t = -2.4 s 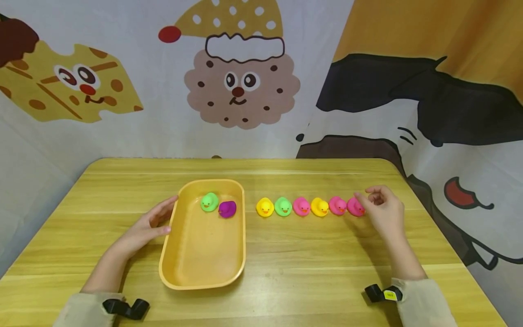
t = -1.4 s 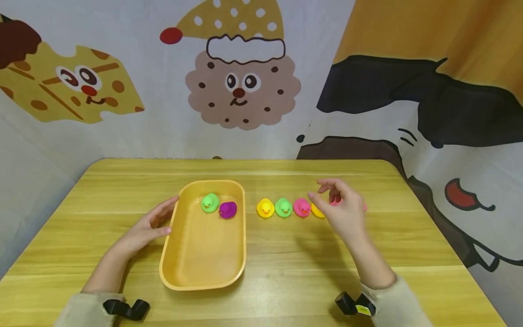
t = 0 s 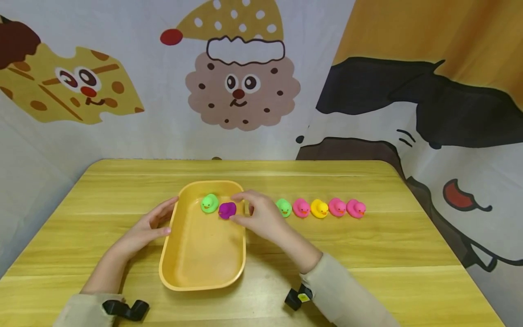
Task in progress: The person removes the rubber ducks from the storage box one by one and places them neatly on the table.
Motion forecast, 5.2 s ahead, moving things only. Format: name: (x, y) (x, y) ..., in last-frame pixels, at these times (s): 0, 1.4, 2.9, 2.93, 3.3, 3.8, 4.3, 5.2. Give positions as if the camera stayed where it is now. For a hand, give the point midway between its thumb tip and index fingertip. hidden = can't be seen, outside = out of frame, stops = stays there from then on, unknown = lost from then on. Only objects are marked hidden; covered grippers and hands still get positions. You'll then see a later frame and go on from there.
purple rubber duck: (227, 211) (227, 211) (230, 208) (230, 208) (229, 207) (231, 207) (238, 208) (278, 205)
right hand: (232, 209) (223, 209) (226, 207) (226, 207) (226, 206) (230, 208) (238, 209) (282, 207)

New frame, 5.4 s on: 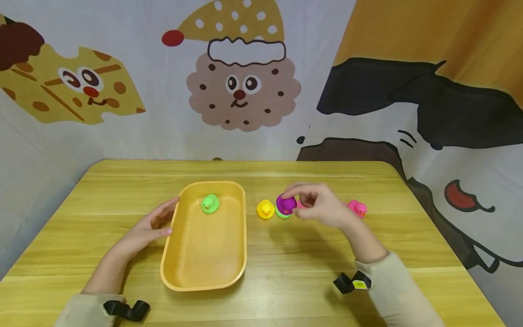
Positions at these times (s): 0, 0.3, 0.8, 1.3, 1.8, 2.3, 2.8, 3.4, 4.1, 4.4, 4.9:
purple rubber duck: (286, 204) (298, 203) (321, 203) (342, 201) (358, 198) (370, 197) (376, 200) (376, 204) (375, 209) stops
right hand: (290, 207) (303, 207) (326, 207) (348, 204) (364, 201) (375, 199) (380, 201) (379, 205) (379, 210) (379, 209) (381, 205)

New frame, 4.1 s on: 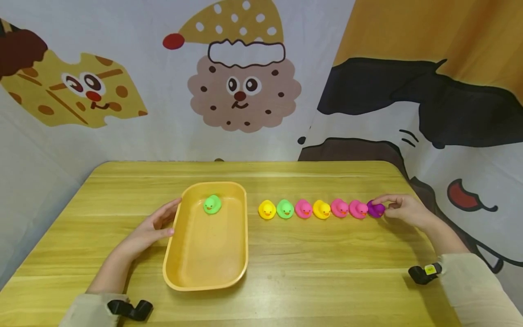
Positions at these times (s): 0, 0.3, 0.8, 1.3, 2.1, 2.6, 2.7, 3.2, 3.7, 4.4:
right hand: (381, 209) (380, 209) (382, 205) (375, 192) (343, 185) (305, 188) (297, 189) (261, 195) (232, 202) (215, 204)

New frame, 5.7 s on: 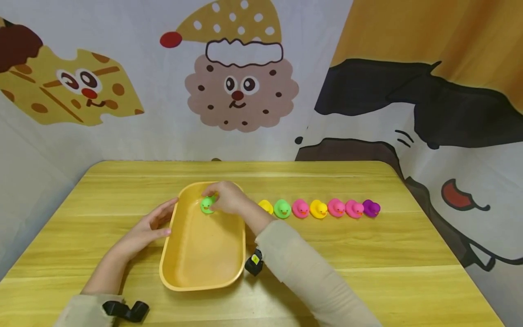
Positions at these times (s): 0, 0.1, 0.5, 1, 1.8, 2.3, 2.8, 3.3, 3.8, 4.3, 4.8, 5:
green rubber duck: (208, 204) (207, 204) (209, 206) (209, 206) (207, 202) (209, 197) (218, 194) (235, 193) (262, 191) (289, 189) (313, 192) (323, 193)
right hand: (206, 204) (205, 204) (205, 205) (205, 206) (204, 202) (207, 198) (218, 196) (237, 195) (266, 194) (296, 192) (321, 195) (331, 195)

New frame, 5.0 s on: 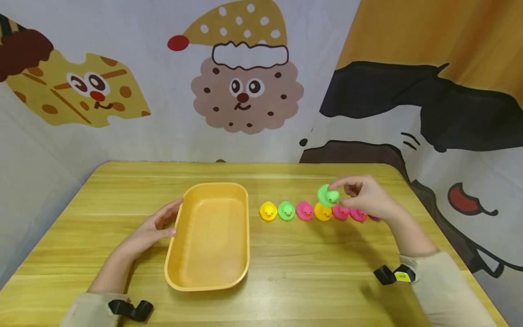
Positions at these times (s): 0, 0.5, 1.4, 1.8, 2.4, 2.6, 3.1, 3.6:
green rubber duck: (328, 195) (356, 198) (387, 199) (396, 201) (396, 207) (396, 208) (394, 211) hidden
right hand: (336, 198) (363, 199) (395, 200) (403, 202) (405, 207) (404, 208) (401, 211) unknown

